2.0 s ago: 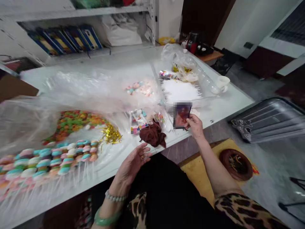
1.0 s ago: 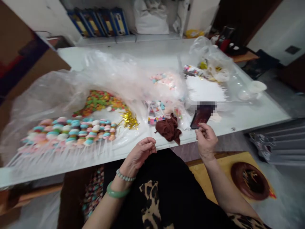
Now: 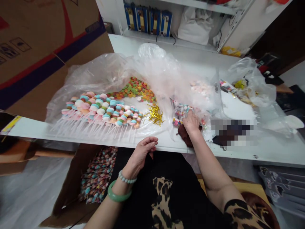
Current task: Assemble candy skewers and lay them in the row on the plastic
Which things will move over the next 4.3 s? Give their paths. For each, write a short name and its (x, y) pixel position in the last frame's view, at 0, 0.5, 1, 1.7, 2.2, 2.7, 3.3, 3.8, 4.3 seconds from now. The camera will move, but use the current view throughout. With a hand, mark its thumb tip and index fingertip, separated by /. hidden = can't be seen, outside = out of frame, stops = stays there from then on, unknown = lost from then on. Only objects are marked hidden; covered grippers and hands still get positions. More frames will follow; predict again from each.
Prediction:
clear candy wrapper with colorful print: hidden (176, 136) (138, 142) (109, 147) hidden hidden (149, 125) (144, 135) (144, 137)
pastel candy skewer: (139, 120) (139, 120) (139, 120) (136, 117) (155, 120) (165, 119) (160, 124) (155, 128) (152, 129)
left hand: (157, 143)/(157, 140) (162, 139)/(163, 136) (138, 134)/(138, 138) (106, 134)/(105, 135) (134, 102)/(133, 105) (141, 99)/(141, 99) (157, 112)/(154, 110) (149, 119)/(147, 118) (148, 121)/(147, 120)
right hand: (186, 118)/(188, 113) (174, 128)/(173, 130) (149, 139)/(149, 140) (135, 127)/(135, 124) (162, 130)/(162, 129) (174, 130)/(174, 132) (169, 133)/(169, 135) (165, 137)/(163, 139) (164, 138)/(161, 140)

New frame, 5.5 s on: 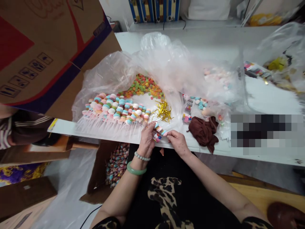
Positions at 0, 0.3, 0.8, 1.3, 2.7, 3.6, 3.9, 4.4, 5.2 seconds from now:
clear candy wrapper with colorful print: (158, 135) (159, 135) (148, 145) (141, 150) hidden hidden hidden hidden (193, 150)
pastel candy skewer: (160, 130) (160, 128) (168, 125) (167, 125) (217, 128) (214, 129) (202, 123) (205, 121) (198, 124)
pastel candy skewer: hidden (137, 127) (145, 134) (144, 134) (148, 118) stops
right hand: (169, 137)/(165, 137) (168, 138)/(165, 138) (174, 135)/(172, 134) (173, 135)/(172, 134) (212, 139)/(210, 141) (214, 139)/(208, 138) (207, 133)/(203, 131) (207, 133)/(203, 133) (198, 138)/(195, 136)

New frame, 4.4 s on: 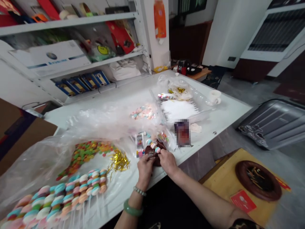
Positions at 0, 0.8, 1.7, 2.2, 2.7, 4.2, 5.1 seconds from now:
clear candy wrapper with colorful print: hidden (149, 183) (152, 177) (152, 173) (146, 168) (146, 164) (144, 163)
pastel candy skewer: (153, 146) (149, 152) (154, 158) (147, 157) (148, 154) (154, 150) (153, 151)
left hand: (153, 158)/(154, 157) (150, 172)/(152, 173) (163, 179)/(159, 178) (153, 173)/(153, 172) (145, 166)/(143, 169) (150, 165)/(148, 164) (150, 165)/(149, 164)
right hand: (160, 154)/(158, 156) (156, 164)/(152, 164) (155, 177)/(157, 172) (152, 167)/(155, 169) (149, 170)/(153, 168) (156, 162)/(157, 163) (158, 165)/(157, 164)

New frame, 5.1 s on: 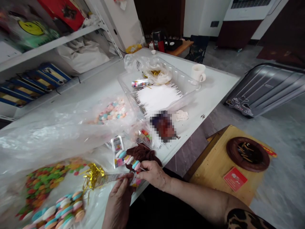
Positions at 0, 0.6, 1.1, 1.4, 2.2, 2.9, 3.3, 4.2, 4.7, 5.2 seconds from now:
clear candy wrapper with colorful print: (119, 179) (118, 178) (120, 178) (118, 181) (94, 178) (94, 181) (102, 184) (106, 182) (112, 178) (113, 178)
pastel candy skewer: (129, 160) (128, 160) (129, 160) (127, 162) (121, 172) (116, 180) (115, 184) (114, 180) (112, 177) (112, 177)
left hand: (128, 177)/(129, 173) (125, 177)/(127, 171) (123, 177)/(127, 171) (121, 179)/(124, 178) (89, 180)/(89, 180) (89, 182)/(99, 175) (100, 182)/(108, 174) (107, 180)/(115, 176) (111, 178)/(120, 173) (109, 177)/(118, 172)
right hand: (136, 177)/(137, 174) (133, 177)/(134, 175) (135, 175)/(136, 175) (133, 178)/(135, 176) (132, 179)/(132, 184) (133, 180)/(131, 181) (128, 194)/(129, 196) (132, 181)/(133, 185) (128, 183)/(130, 186) (128, 180)/(129, 184)

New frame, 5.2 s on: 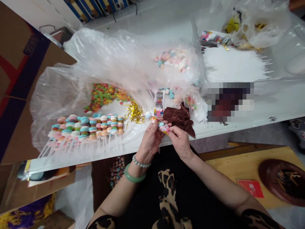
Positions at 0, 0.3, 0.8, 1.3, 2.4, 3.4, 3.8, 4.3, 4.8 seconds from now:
clear candy wrapper with colorful print: (157, 122) (153, 122) (158, 123) (158, 123) (153, 117) (153, 118) (151, 128) (167, 127) (104, 129)
pastel candy skewer: (156, 121) (151, 119) (156, 122) (157, 121) (151, 115) (153, 117) (150, 128) (167, 125) (104, 127)
left hand: (157, 120)/(162, 120) (153, 119)/(159, 118) (168, 128)/(166, 134) (160, 124)/(163, 124) (160, 121)/(162, 123) unknown
right hand: (167, 131)/(166, 135) (168, 135)/(168, 139) (172, 132)/(169, 135) (171, 134)/(163, 133) (164, 136)/(164, 133) (162, 138)/(159, 130) (164, 132)/(165, 138) (160, 130)/(161, 127) (138, 120)/(138, 123)

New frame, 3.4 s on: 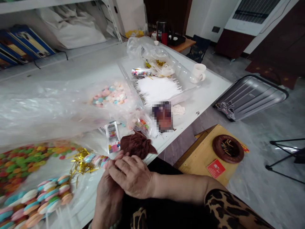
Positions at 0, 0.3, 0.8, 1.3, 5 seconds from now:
clear candy wrapper with colorful print: (99, 161) (101, 173) (120, 162) (26, 215) (116, 180)
pastel candy skewer: (98, 160) (100, 173) (119, 160) (25, 213) (116, 180)
right hand: (116, 178)/(111, 170) (121, 167)/(124, 173) (112, 170)/(116, 164) (88, 170)/(90, 172) (108, 171)/(117, 170)

